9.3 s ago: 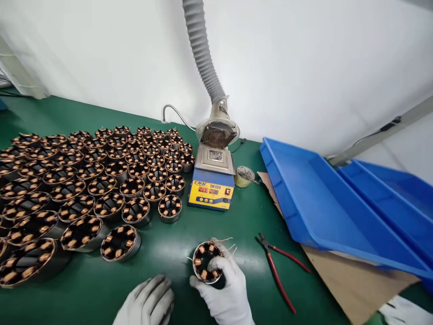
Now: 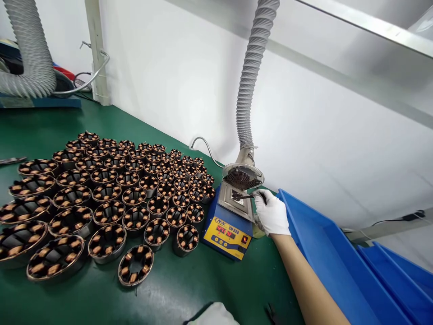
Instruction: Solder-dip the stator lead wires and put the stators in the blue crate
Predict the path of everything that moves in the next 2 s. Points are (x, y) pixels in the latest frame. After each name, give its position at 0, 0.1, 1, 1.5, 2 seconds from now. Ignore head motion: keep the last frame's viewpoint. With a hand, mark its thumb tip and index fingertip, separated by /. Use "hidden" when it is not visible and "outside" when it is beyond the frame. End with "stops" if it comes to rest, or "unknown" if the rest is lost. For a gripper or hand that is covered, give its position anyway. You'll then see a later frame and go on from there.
thin metal solder scraper: (248, 196) (248, 196) (249, 198) (248, 214) (234, 211)
right hand: (256, 193)/(252, 193) (256, 194)/(252, 193) (260, 200)/(254, 197) (256, 218)/(249, 212) (241, 231)/(231, 221)

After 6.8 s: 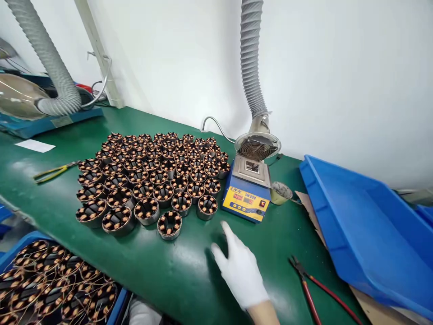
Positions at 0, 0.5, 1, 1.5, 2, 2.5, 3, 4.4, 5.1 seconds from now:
copper-wound stator: (207, 208) (216, 248) (227, 271) (235, 284) (233, 282) (248, 289) (258, 299) (255, 298) (241, 296)
right hand: (217, 245)/(221, 224) (221, 260)/(214, 249) (242, 278)/(236, 282) (265, 266)/(274, 289) (286, 277)/(279, 288) (262, 289)/(241, 271) (267, 288)/(240, 276) (231, 292)/(229, 279) (240, 299)/(235, 269)

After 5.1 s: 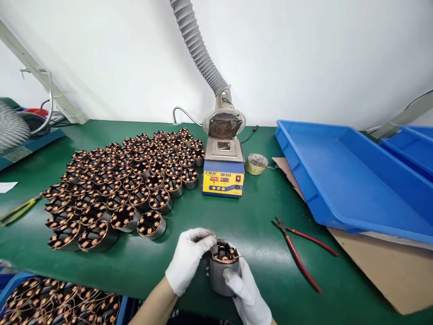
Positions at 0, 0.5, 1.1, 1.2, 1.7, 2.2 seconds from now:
copper-wound stator: (224, 267) (214, 267) stops
left hand: (216, 233)/(213, 238) (205, 221)/(208, 228) (200, 222)/(202, 224) (201, 226)/(202, 219) (211, 245)/(208, 243) (208, 224)/(205, 227)
right hand: (221, 270)/(218, 245) (200, 277)/(223, 239) (203, 275)/(219, 237) (203, 276)/(226, 235) stops

